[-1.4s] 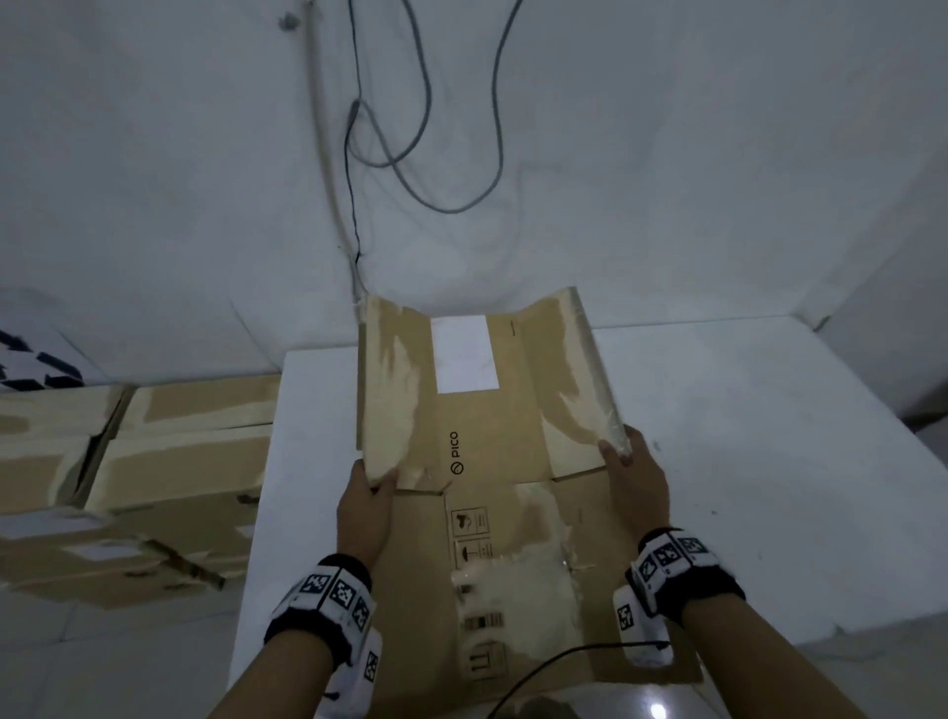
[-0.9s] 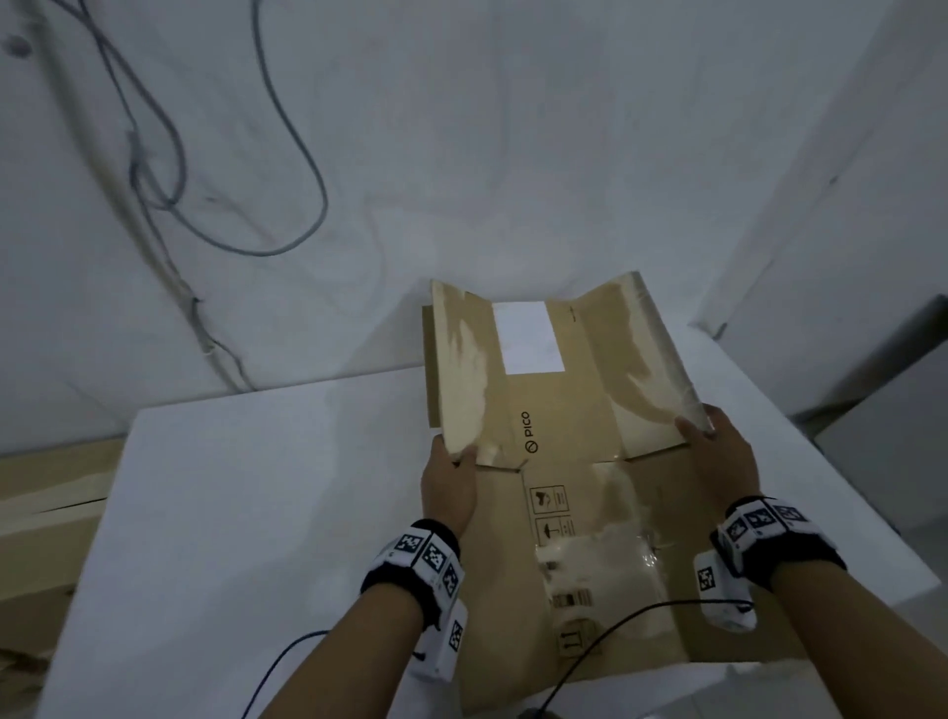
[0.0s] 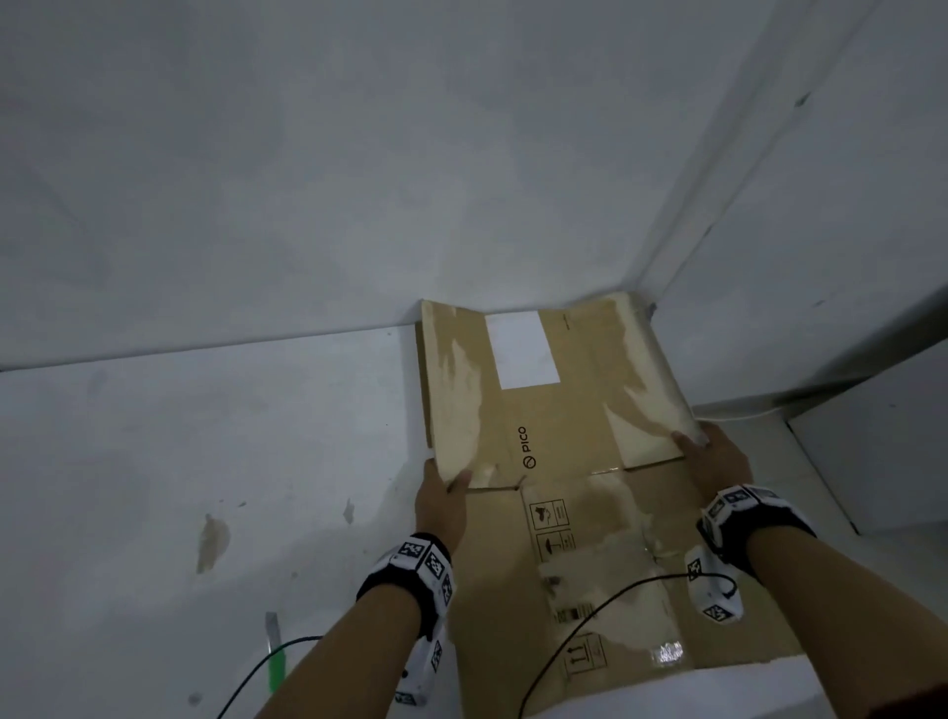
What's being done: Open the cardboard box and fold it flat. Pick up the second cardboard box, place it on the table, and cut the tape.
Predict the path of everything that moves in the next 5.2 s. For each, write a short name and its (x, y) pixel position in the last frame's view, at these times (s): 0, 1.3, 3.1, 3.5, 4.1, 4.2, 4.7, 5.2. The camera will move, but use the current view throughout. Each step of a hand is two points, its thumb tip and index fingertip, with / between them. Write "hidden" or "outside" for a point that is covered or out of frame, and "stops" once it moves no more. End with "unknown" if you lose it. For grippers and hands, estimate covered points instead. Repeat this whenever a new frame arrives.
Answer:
flattened cardboard box with white label: (575, 477) (552, 489) stops

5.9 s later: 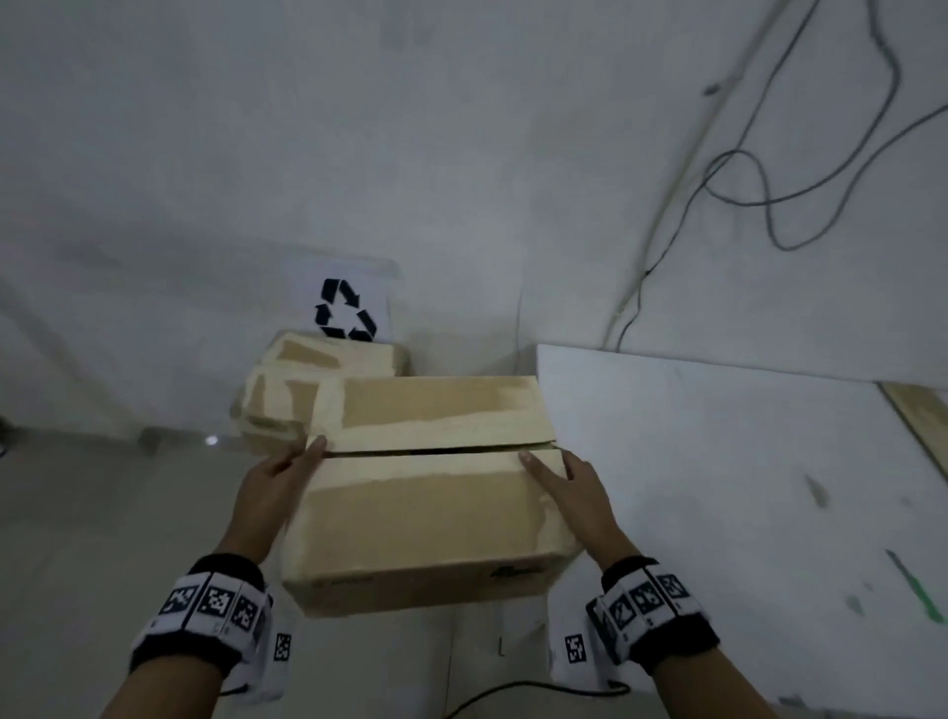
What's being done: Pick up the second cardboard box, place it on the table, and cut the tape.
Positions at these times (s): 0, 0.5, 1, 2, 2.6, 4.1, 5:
taped cardboard box with UN 3481 mark: (430, 482) (699, 427) (871, 425) (802, 499) (821, 480) (787, 481) (836, 494)
green-handled knife: (917, 587) (917, 587) (913, 591) (905, 597) outside (772, 446) (909, 543)
left hand: (322, 439)/(321, 439) (592, 391)/(588, 377) (797, 399)/(734, 411) (736, 467)/(667, 463) (733, 430)/(718, 389) (723, 431)/(708, 403) (914, 567)/(859, 522)
right hand: (524, 452)/(529, 452) (790, 448)/(804, 429) (924, 514)/outside (913, 596)/(911, 606) (947, 437)/(945, 435) (797, 458)/(786, 460) (920, 546)/(904, 545)

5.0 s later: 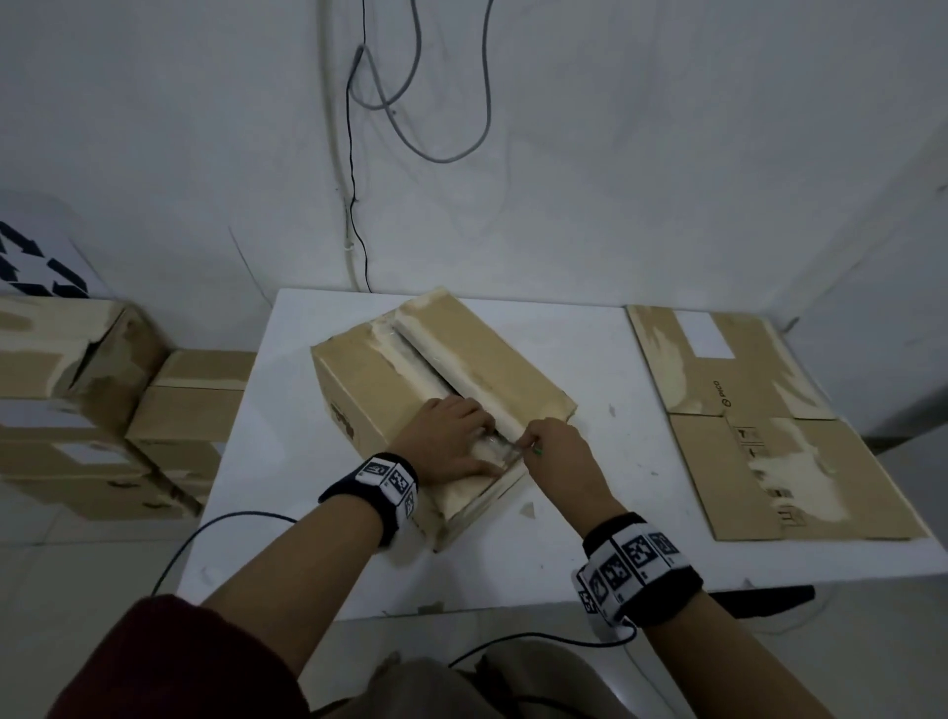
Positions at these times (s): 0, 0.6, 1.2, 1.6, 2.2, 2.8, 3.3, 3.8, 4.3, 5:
taped cardboard box with UN 3481 mark: (441, 406) (443, 408) (442, 408) (442, 414) (445, 412) (445, 405) (417, 410) (399, 429) (398, 435) (400, 420)
green-handled knife: (526, 446) (532, 452) (517, 465) (549, 481) (545, 493) (594, 462) (576, 421) (538, 446) (502, 409) (537, 438)
left hand: (504, 467)/(491, 432) (501, 481)/(497, 431) (499, 485)/(497, 436) (520, 462)/(491, 425) (506, 445)/(480, 429) (521, 419)/(473, 415) (375, 408)/(376, 399) (491, 455)/(460, 413) (492, 471)/(472, 413) (492, 446)/(472, 385)
right hand: (531, 447)/(522, 449) (528, 453)/(529, 455) (509, 473)/(509, 472) (541, 475)/(538, 476) (521, 480)/(524, 486) (574, 453)/(582, 451) (569, 415)/(565, 411) (540, 441)/(540, 445) (505, 412)/(496, 412) (540, 442)/(530, 437)

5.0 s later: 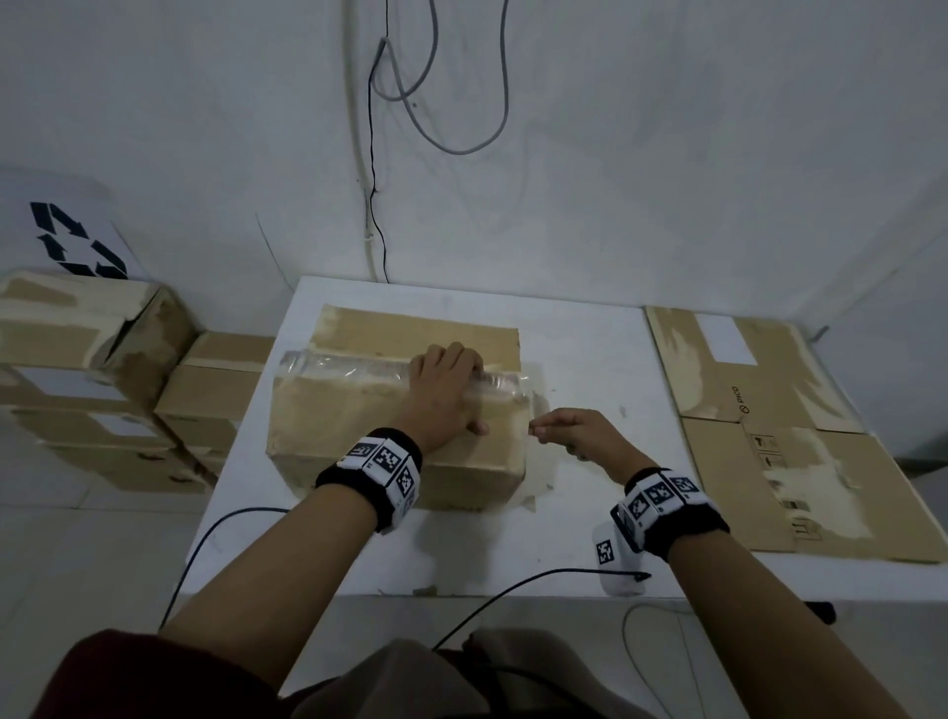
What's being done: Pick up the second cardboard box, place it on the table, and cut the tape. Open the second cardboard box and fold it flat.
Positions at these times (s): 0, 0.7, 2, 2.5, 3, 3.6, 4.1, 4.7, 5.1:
taped cardboard box with UN 3481 mark: (403, 403) (411, 419) (405, 408) (403, 410) (404, 414) (424, 391) (422, 395) (404, 396) (396, 395)
green-handled knife: (539, 430) (552, 405) (529, 351) (526, 357) (523, 368) (577, 447) hidden hidden hidden
left hand: (491, 434)/(475, 374) (467, 503)/(483, 441) (489, 361)/(486, 359) (487, 361)/(486, 361) (493, 360)/(491, 359) (445, 287)/(432, 269) (413, 368)/(394, 292) (344, 278)/(347, 268) (255, 348)/(244, 324)
right hand: (542, 434)/(533, 429) (553, 398)/(544, 398) (530, 353)/(529, 359) (524, 362)/(522, 366) (520, 375)/(529, 382) (579, 435)/(580, 429) (544, 356)/(547, 347) (435, 357)/(495, 299) (432, 364)/(491, 310)

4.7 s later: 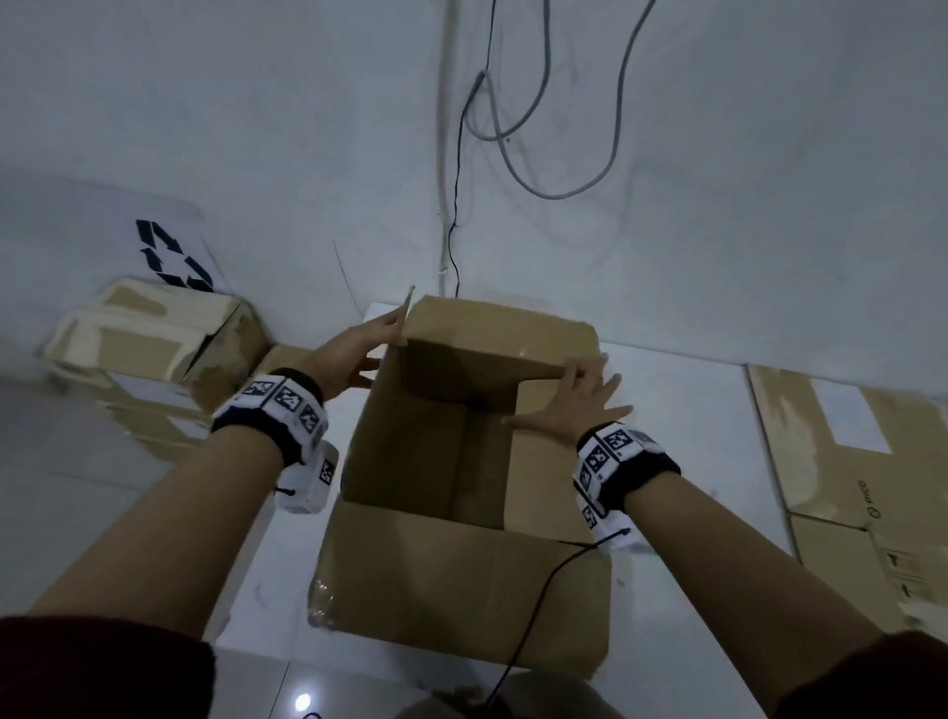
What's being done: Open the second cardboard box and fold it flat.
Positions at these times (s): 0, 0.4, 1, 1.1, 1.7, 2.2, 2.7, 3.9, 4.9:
taped cardboard box with UN 3481 mark: (467, 467) (457, 461) (488, 465) (486, 466) (491, 446) (489, 483) (475, 467) (499, 485) (471, 436)
left hand: (416, 342)/(419, 321) (317, 398)/(309, 369) (374, 453)/(371, 420) (370, 454)/(378, 437) (386, 449)/(380, 448) (316, 458)/(314, 476) (337, 447)/(363, 452) (439, 477)/(443, 510) (456, 433)/(413, 379)
right hand: (504, 421)/(576, 358) (500, 431)/(571, 372) (647, 496)/(671, 454) (609, 497)/(614, 468) (544, 566)/(565, 548) (535, 499)/(553, 499) (575, 456)/(577, 468) (545, 449)/(551, 447) (489, 385)/(531, 385)

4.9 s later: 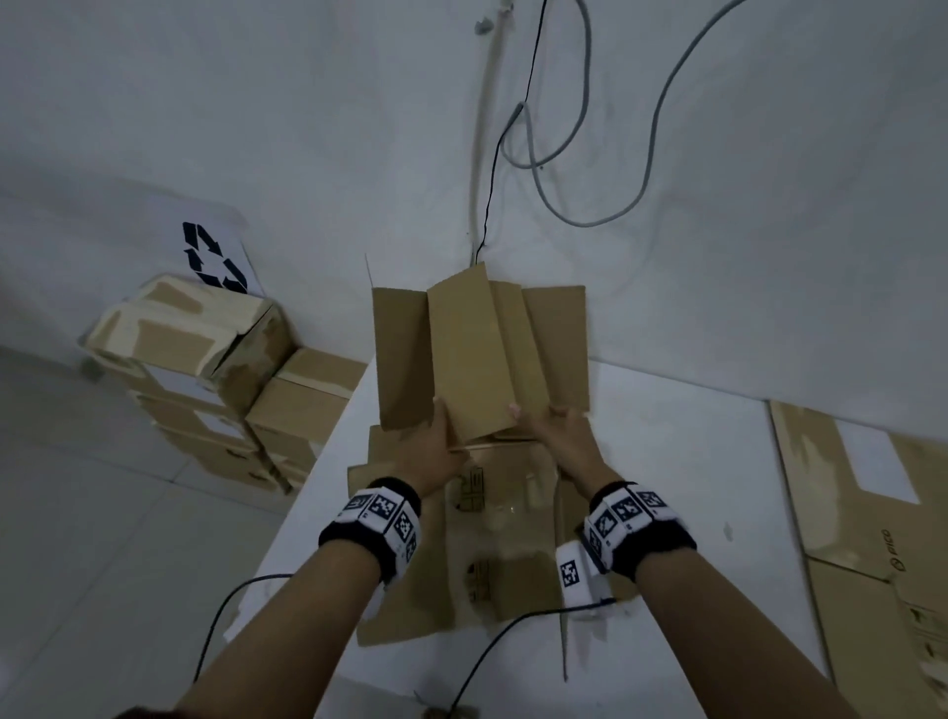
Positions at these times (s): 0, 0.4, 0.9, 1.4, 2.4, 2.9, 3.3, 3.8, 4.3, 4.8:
taped cardboard box with UN 3481 mark: (486, 452) (482, 481) (479, 483) (477, 487) (479, 489) (482, 487) (481, 487) (477, 491) (486, 523) (538, 510)
left hand: (472, 449)/(433, 392) (432, 468)/(426, 487) (453, 520)/(443, 482) (457, 546)/(453, 502) (469, 380)/(460, 357) (436, 450)/(427, 419) (432, 459)/(423, 429) (408, 509)/(383, 477) (389, 483)/(372, 488) (439, 458)/(432, 450)
right hand: (507, 404)/(548, 405) (527, 434)/(520, 462) (572, 545)/(592, 490) (508, 563)/(517, 519) (501, 383)/(516, 363) (540, 456)/(555, 427) (553, 473)/(558, 442) (565, 522)/(585, 496) (601, 513)/(609, 514) (670, 510)/(675, 498)

